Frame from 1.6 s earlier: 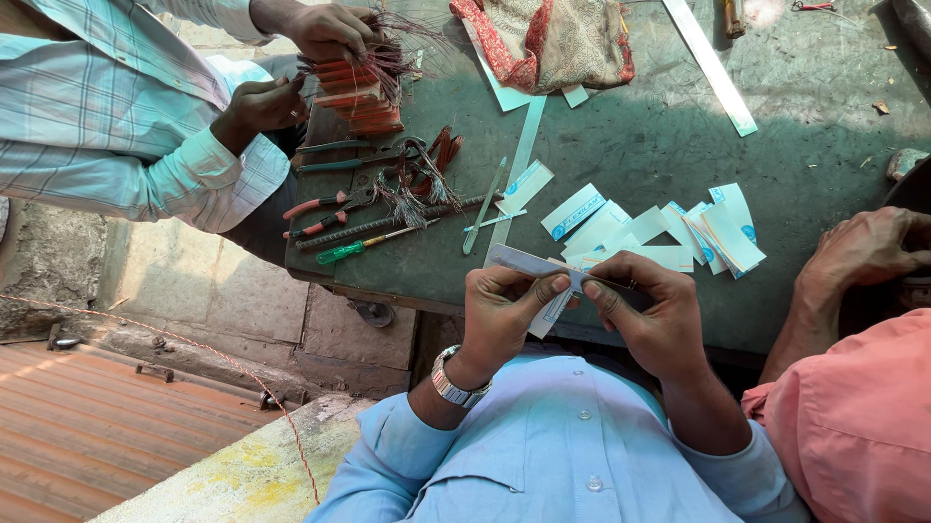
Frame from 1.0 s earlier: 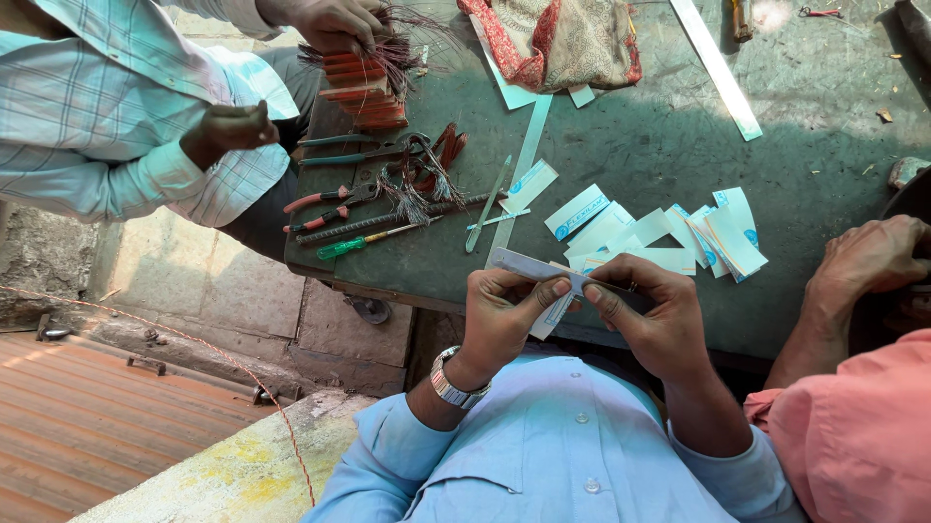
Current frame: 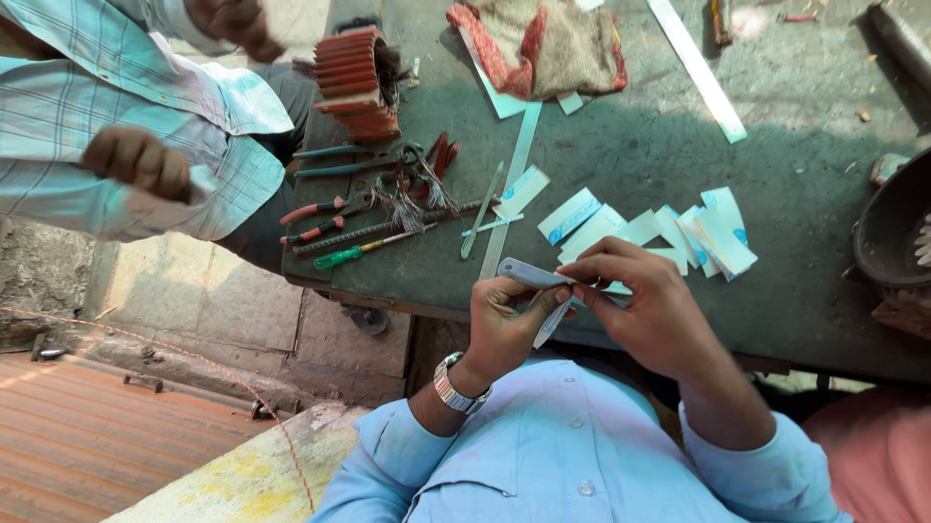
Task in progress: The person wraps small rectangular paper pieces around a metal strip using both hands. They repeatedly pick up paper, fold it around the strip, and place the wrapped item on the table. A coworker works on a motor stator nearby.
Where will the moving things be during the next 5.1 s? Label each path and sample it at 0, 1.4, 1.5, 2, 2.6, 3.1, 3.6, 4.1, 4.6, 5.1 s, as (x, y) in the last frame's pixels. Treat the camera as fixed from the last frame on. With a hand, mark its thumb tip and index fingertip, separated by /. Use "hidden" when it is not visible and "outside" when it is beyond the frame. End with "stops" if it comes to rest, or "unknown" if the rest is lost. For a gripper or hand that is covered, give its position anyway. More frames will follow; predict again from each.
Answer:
short steel ruler: (564, 285) (570, 264) (574, 265) (584, 270) (581, 264) (682, 282) (637, 329) (642, 298) (633, 279) (697, 335)
white paper piece with blue print: (554, 317) (561, 299) (565, 303) (576, 307) (568, 306) (588, 310) (609, 306) (594, 319) (584, 313) (615, 332)
left hand: (564, 295)/(567, 290) (568, 271)/(573, 262) (577, 270)/(579, 260) (587, 277)/(592, 268) (581, 269)/(584, 265) (598, 287)/(604, 279) (603, 305)/(607, 296) (590, 301)/(589, 291) (585, 300)/(585, 288) (608, 327)/(615, 318)
right hand: (577, 292)/(564, 272) (602, 283)/(596, 248) (603, 289)/(592, 264) (603, 286)/(599, 260) (605, 294)/(600, 258) (613, 305)/(617, 292) (615, 320)/(624, 309) (599, 314)/(606, 307) (588, 311)/(594, 308) (628, 336)/(639, 333)

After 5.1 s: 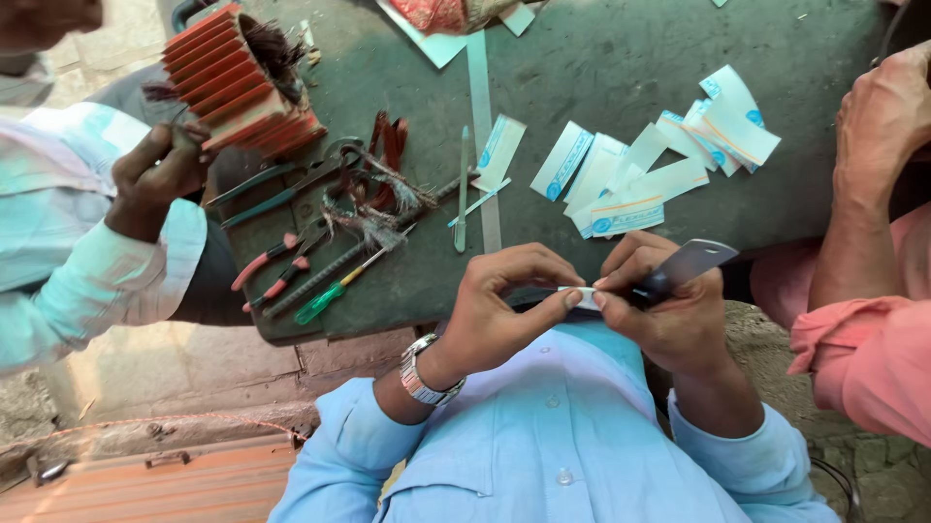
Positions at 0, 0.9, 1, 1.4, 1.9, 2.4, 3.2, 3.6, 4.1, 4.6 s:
short steel ruler: (666, 276) (660, 258) (671, 256) (652, 268) (658, 251) (646, 257) (576, 269) (556, 266) (596, 270) (605, 262)
white paper piece with blue print: (582, 299) (577, 344) (583, 325) (577, 330) (580, 322) (572, 317) (578, 326) (570, 313) (588, 318) (570, 324)
left hand: (572, 299)/(577, 287) (584, 321)/(586, 310) (583, 325)/(587, 307) (576, 312)/(571, 304) (557, 311)/(572, 297) (566, 296)/(557, 291) (568, 303)/(558, 299) (563, 295)/(556, 291) (573, 302)/(564, 295) (569, 310)/(567, 281)
right hand: (598, 296)/(608, 291) (606, 312)/(602, 308) (610, 305)/(606, 300) (591, 309)/(598, 300) (596, 293)/(593, 285) (584, 303)/(587, 289) (600, 290)/(583, 255) (579, 291)/(555, 263) (621, 275)/(589, 258) (589, 299)/(597, 274)

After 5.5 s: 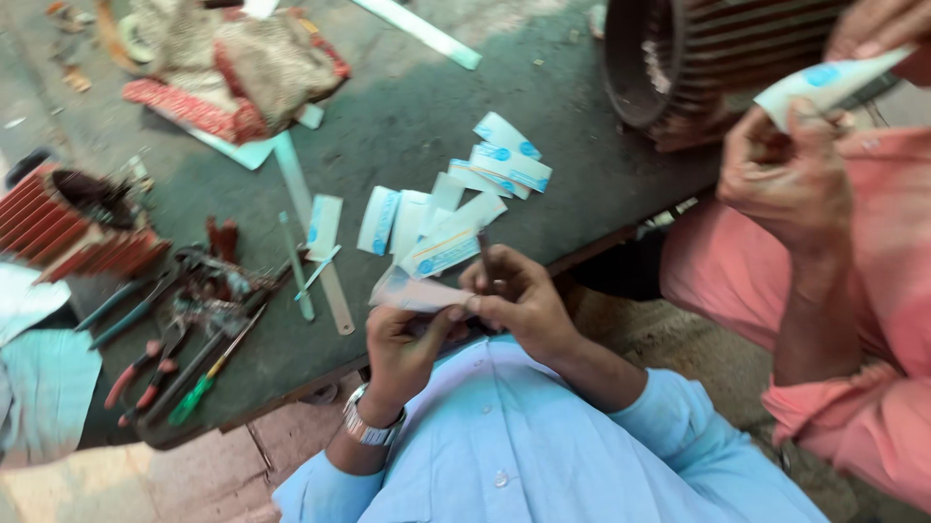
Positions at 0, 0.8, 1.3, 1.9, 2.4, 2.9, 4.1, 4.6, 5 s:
short steel ruler: (486, 264) (498, 259) (505, 256) (633, 162) (589, 165) hidden (411, 288) stops
white paper piece with blue print: (422, 295) (458, 287) (481, 275) (605, 143) (548, 164) stops
white paper piece with blue print: hidden hidden hidden hidden (452, 103) (365, 228) (407, 323) (412, 325) (415, 329)
left hand: (461, 318)/(461, 310) (485, 323)/(484, 316) (506, 307)/(504, 300) (525, 177)/(502, 128) (443, 135)/(437, 125) (362, 235)/(359, 211) (410, 300)/(418, 283) (413, 304)/(420, 290) (417, 307)/(423, 294)
right hand: (477, 305)/(489, 284) (503, 297)/(479, 287) (522, 288)/(508, 253) (611, 177)/(629, 164) (581, 180)/(596, 172) (459, 198)/(451, 178) (425, 296)/(416, 274) (426, 303)/(416, 278) (430, 307)/(420, 281)

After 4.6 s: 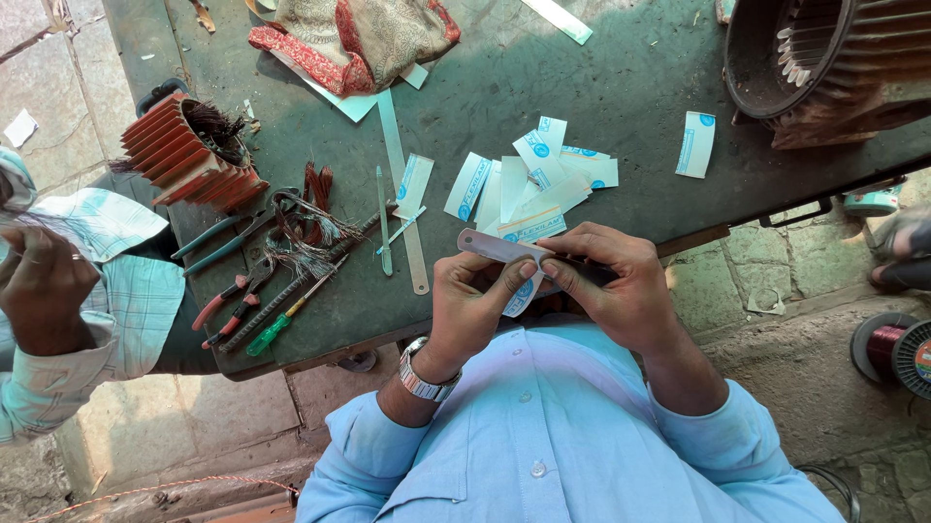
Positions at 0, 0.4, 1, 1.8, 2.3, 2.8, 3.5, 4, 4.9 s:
short steel ruler: (529, 256) (528, 259) (517, 254) (506, 251) (523, 254) (637, 247) (645, 293) (651, 254) (638, 248)
white paper piece with blue print: (524, 289) (526, 293) (532, 289) (524, 290) (519, 290) (526, 290) (562, 262) (560, 286) (554, 283)
left hand: (528, 269)/(534, 256) (531, 273)/(535, 262) (526, 269)/(524, 256) (514, 260)/(517, 251) (520, 262)/(520, 259) (529, 273)/(538, 251) (549, 274)/(552, 264) (555, 281)/(557, 280) (540, 279)/(533, 273)
right hand: (546, 269)/(541, 242) (549, 273)/(544, 247) (560, 268)/(554, 251) (529, 297)/(543, 249) (551, 285)/(564, 236) (559, 277)/(558, 261) (561, 274)/(566, 258) (575, 281)/(574, 279) (557, 287)/(560, 278)

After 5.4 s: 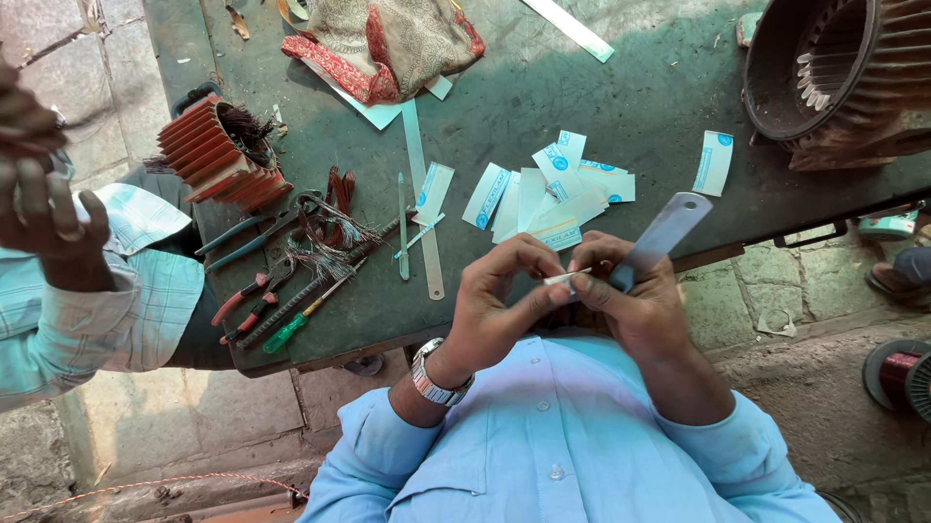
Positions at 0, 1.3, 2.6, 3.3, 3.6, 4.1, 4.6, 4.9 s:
short steel ruler: (655, 245) (591, 231) (310, 306) (335, 218) (320, 307) (312, 335) (383, 336) (457, 330)
white paper piece with blue print: (564, 282) (509, 282) (324, 350) (196, 389) (230, 391) (256, 390) (336, 374) (400, 361)
left hand: (562, 292)/(556, 280) (485, 288)/(498, 277) (295, 339)/(282, 341) (177, 379)/(173, 381) (218, 380)/(206, 379) (231, 382)/(228, 379) (317, 354)/(326, 354) (389, 342)/(392, 340)
right hand: (576, 283)/(577, 273) (528, 273)/(529, 264) (330, 319)/(316, 306) (340, 220)/(322, 211) (287, 356)/(281, 331) (274, 363)/(269, 351) (343, 346)/(344, 339) (403, 336)/(408, 335)

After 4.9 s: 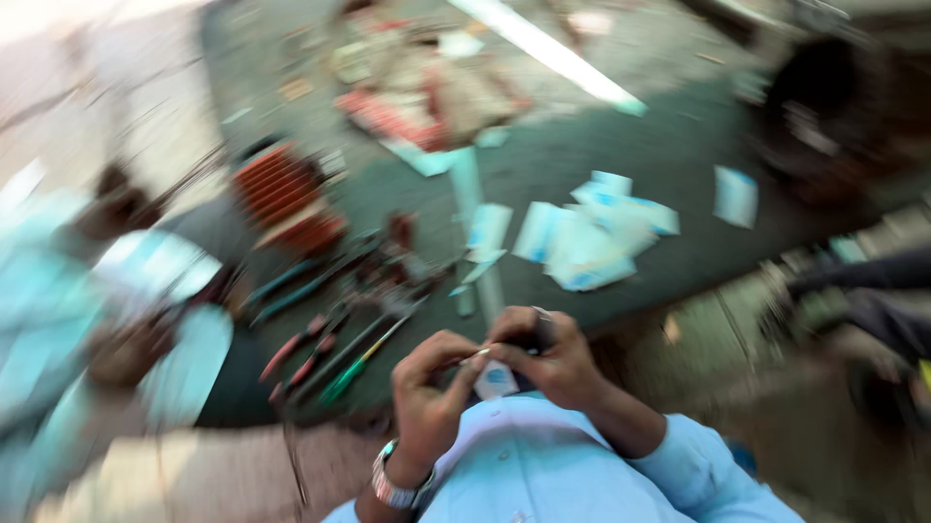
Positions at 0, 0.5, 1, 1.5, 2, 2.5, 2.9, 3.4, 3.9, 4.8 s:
short steel ruler: (541, 331) (597, 303) (670, 302) (701, 306) (717, 289) (692, 291) (694, 269) (702, 275) (697, 224) (716, 240)
white paper piece with blue print: (495, 376) (550, 354) (610, 340) (642, 325) (654, 308) (640, 299) (638, 301) (648, 309) (669, 275) (704, 272)
left hand: (480, 359)/(481, 358) (527, 330)/(526, 326) (599, 317)/(591, 330) (635, 311)/(630, 314) (626, 296)/(634, 280) (632, 285)/(629, 279) (618, 286)/(621, 282) (629, 288)/(625, 289) (661, 256)/(655, 257) (699, 253)/(693, 250)
right hand: (490, 351)/(494, 349) (549, 330)/(544, 332) (606, 319)/(609, 313) (641, 314)/(639, 306) (667, 286)/(658, 284) (641, 296)/(644, 291) (639, 287)/(636, 285) (654, 297)/(654, 296) (711, 240)/(688, 217) (725, 250)/(693, 217)

